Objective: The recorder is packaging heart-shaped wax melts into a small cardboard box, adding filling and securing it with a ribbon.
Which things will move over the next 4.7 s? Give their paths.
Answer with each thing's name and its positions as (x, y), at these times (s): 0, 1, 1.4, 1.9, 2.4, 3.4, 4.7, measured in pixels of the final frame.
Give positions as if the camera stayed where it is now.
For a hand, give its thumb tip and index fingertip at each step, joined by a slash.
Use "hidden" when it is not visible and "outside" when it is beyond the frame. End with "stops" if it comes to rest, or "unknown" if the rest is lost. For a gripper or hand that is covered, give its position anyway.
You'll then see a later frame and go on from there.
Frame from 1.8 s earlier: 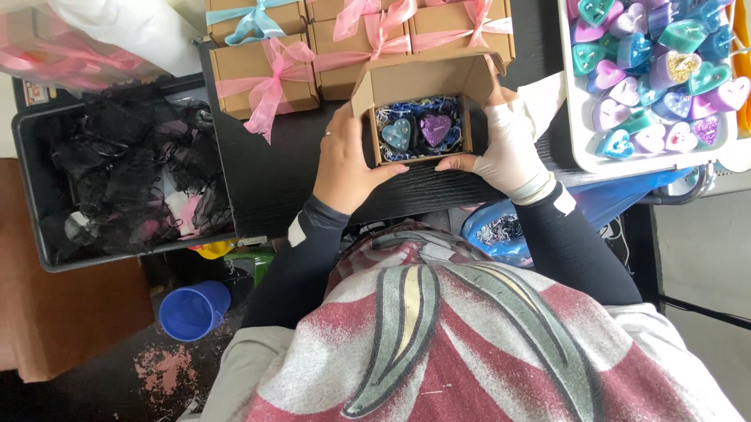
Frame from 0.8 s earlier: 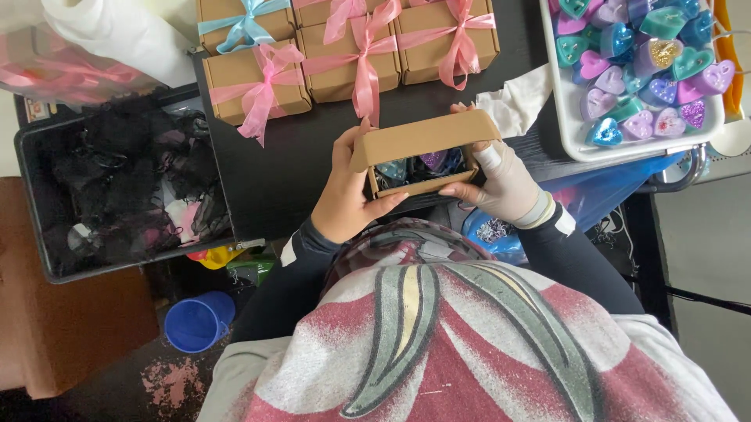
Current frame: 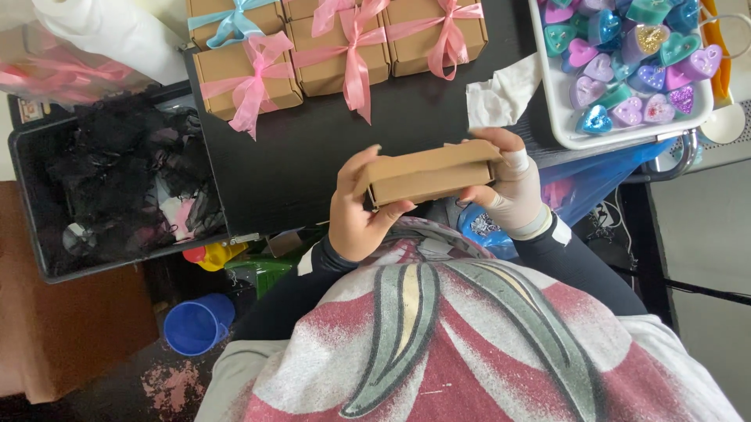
small brown cardboard box: (429, 176) (421, 191) (444, 196) (458, 161) (452, 157) (446, 141) (442, 134)
sheer pink ribbon: hidden hidden hidden hidden (554, 191) (561, 212) (517, 216)
left hand: (411, 205)/(376, 152) (398, 218)/(371, 192) (425, 232)/(407, 199) (441, 198)/(433, 128) (438, 195)/(429, 128) (439, 181)/(414, 111) (485, 239)/(471, 252)
right hand: (469, 206)/(477, 138) (455, 216)/(471, 190) (484, 217)/(467, 153) (586, 192)/(579, 196) (522, 203)/(531, 200) (568, 222)/(581, 203) (559, 216)/(561, 203)

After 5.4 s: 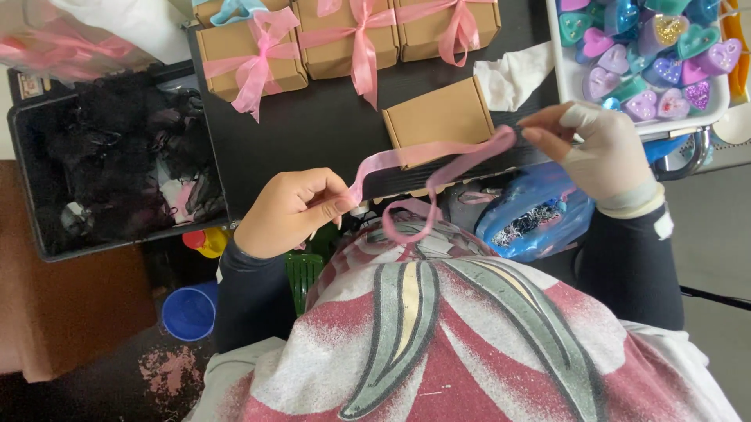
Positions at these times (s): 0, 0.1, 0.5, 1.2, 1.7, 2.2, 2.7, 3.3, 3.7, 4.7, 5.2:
small brown cardboard box: (440, 121) (440, 121) (430, 118) (408, 157) (408, 158) (407, 143) (390, 146) stops
sheer pink ribbon: (432, 158) (400, 193) (346, 234) hidden hidden (449, 152) (432, 157) (482, 148) (492, 143) (477, 169) (441, 166)
left hand: (347, 201)/(348, 205) (346, 208)/(347, 196) (343, 217)/(362, 204) (374, 166)/(395, 171) (379, 152)/(384, 126) (390, 152)/(341, 98) (375, 154)/(352, 59) (445, 165)/(453, 79) (427, 201)/(455, 122) (426, 199)/(421, 104) (424, 198)/(426, 106)
right hand: (521, 151)/(520, 129) (495, 136)/(498, 102) (445, 162)/(431, 83) (485, 193)/(459, 79) (446, 145)/(436, 86) (424, 183)/(418, 121) (427, 181)/(424, 125) (528, 99)/(472, 115) (589, 93)/(506, 104) (528, 159)/(520, 150) (447, 155)/(453, 125)

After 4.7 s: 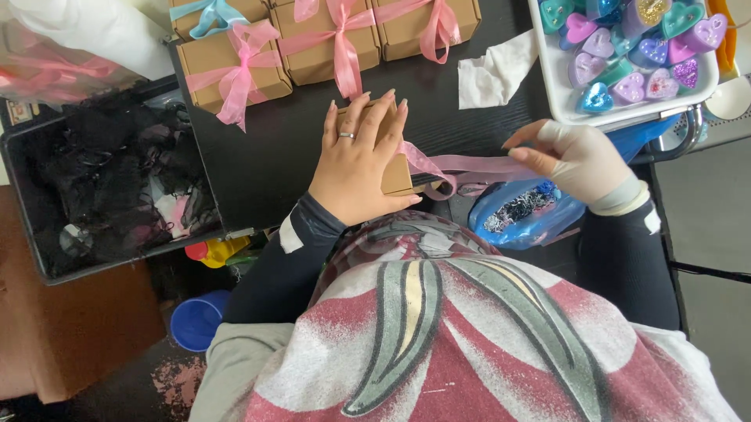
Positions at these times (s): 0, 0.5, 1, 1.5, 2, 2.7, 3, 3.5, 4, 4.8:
small brown cardboard box: (378, 149) (376, 149) (377, 145) (376, 148) (373, 145) (377, 149) (391, 161) (408, 163) (422, 160) (424, 163)
sheer pink ribbon: (464, 166) (428, 165) (473, 161) (480, 161) (415, 164) (395, 175) (398, 176) (407, 165) (421, 170) (426, 174)
left hand: (414, 200)/(403, 106) (413, 199)/(408, 107) (419, 199)/(435, 132) (415, 202)/(425, 130) (412, 178)/(416, 119) (399, 156)/(376, 101) (395, 151)/(383, 110) (394, 166)/(392, 126) (403, 162)/(395, 118) (388, 159)/(386, 125)
right hand: (514, 154)/(506, 145) (433, 154)/(438, 124) (556, 130)/(544, 132) (581, 144)/(581, 118) (389, 255)/(374, 248) (403, 148)/(403, 108) (415, 125)/(404, 106) (426, 149)/(442, 139) (460, 176)/(467, 189) (465, 185)/(474, 203)

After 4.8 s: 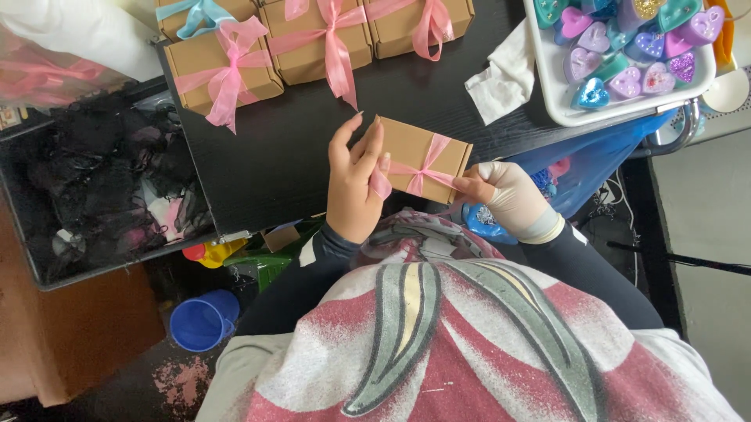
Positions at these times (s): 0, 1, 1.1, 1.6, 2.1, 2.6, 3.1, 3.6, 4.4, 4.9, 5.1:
small brown cardboard box: (420, 159) (479, 183) (464, 182) (400, 182) (400, 199) (398, 188) (404, 161) (401, 165) (380, 152) (389, 152) (385, 139)
sheer pink ribbon: (422, 171) (500, 191) (486, 187) (417, 189) (414, 209) (412, 201) (416, 172) (411, 181) (398, 163) (406, 159) (404, 147)
left hand: (384, 157)/(380, 122) (361, 222)/(394, 219) (349, 188)/(396, 213) (327, 187)/(385, 160) (318, 180)/(388, 163) (318, 164)/(385, 150) (334, 134)/(397, 159) (353, 158)/(384, 145) (340, 148)/(357, 128) (352, 142)/(365, 127) (351, 136)/(360, 117)
right hand: (462, 182)/(472, 199) (553, 178)/(576, 189) (536, 176)/(563, 186) (479, 172)/(486, 178) (472, 214)/(421, 183) (461, 203)/(439, 184) (465, 177)/(480, 177) (458, 193)/(459, 186) (445, 167)/(470, 170) (457, 154)/(484, 157) (462, 145)/(485, 150)

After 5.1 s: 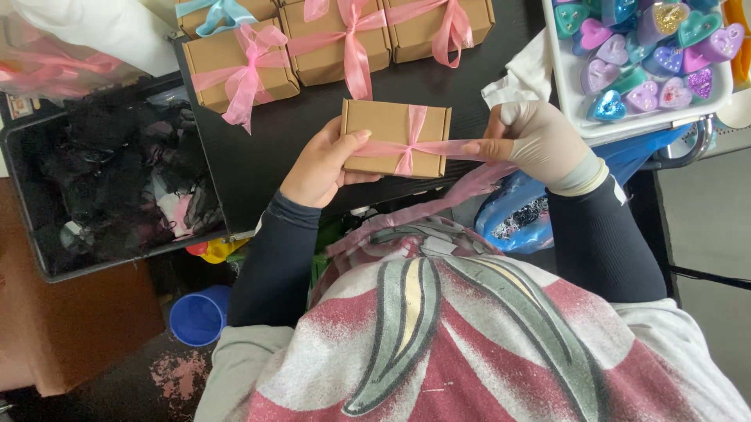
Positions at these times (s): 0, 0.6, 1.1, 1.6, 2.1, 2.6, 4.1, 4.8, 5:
small brown cardboard box: (395, 140) (417, 149) (411, 150) (413, 148) (413, 146) (416, 144) (412, 140) (403, 148) (405, 145)
sheer pink ribbon: (414, 148) (426, 154) (423, 155) (413, 153) (416, 153) (422, 152) (432, 143) stops
left hand: (363, 135)/(371, 116) (389, 146)/(372, 109) (442, 199)/(413, 191) (312, 141)/(343, 123) (327, 81)/(318, 77) (403, 153)/(395, 140) (423, 131)/(422, 105) (426, 153)/(429, 104) (425, 149)/(429, 103)
right hand: (473, 148)/(496, 154) (446, 146)/(457, 161) (444, 141)/(457, 158) (443, 144)/(458, 158) (447, 142)/(459, 158) (452, 152)/(464, 164) (462, 141)/(471, 153) (457, 136)/(467, 144) (448, 158)/(467, 140)

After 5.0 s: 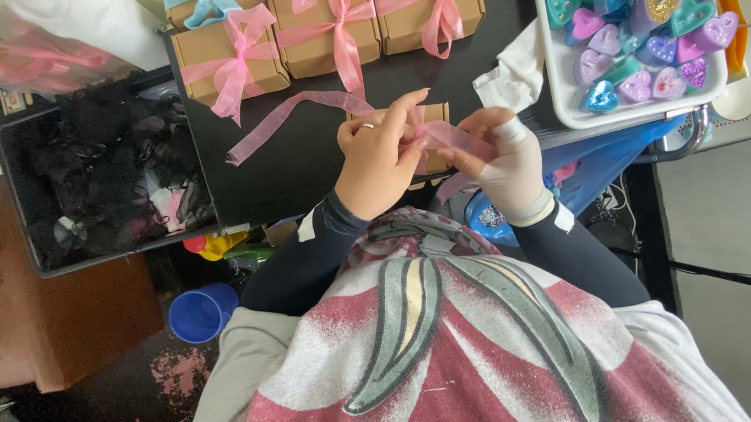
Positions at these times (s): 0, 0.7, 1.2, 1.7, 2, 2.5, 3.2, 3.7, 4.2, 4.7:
small brown cardboard box: (401, 141) (405, 133) (426, 124) (422, 115) (424, 118) (428, 138) (422, 133) (420, 132) (416, 133) (430, 139)
sheer pink ribbon: (429, 135) (431, 142) (442, 147) (445, 141) (446, 162) (449, 171) (425, 162) (407, 150) (408, 137) (420, 143)
left hand: (422, 144)/(425, 97) (426, 138)/(433, 94) (440, 137)/(456, 108) (437, 129)/(449, 93) (431, 138)/(456, 109) (448, 194)/(473, 138) (424, 196)/(393, 197) (376, 162)/(361, 164) (381, 140)/(366, 141) (373, 163)/(360, 163)
right hand: (445, 153)/(464, 134) (434, 176)/(452, 155) (513, 235)/(513, 215) (456, 184)/(444, 173) (505, 220)/(503, 214) (539, 159)/(518, 163) (446, 172)/(463, 144) (436, 163)/(444, 141) (442, 129)/(466, 124) (462, 126)/(481, 129)

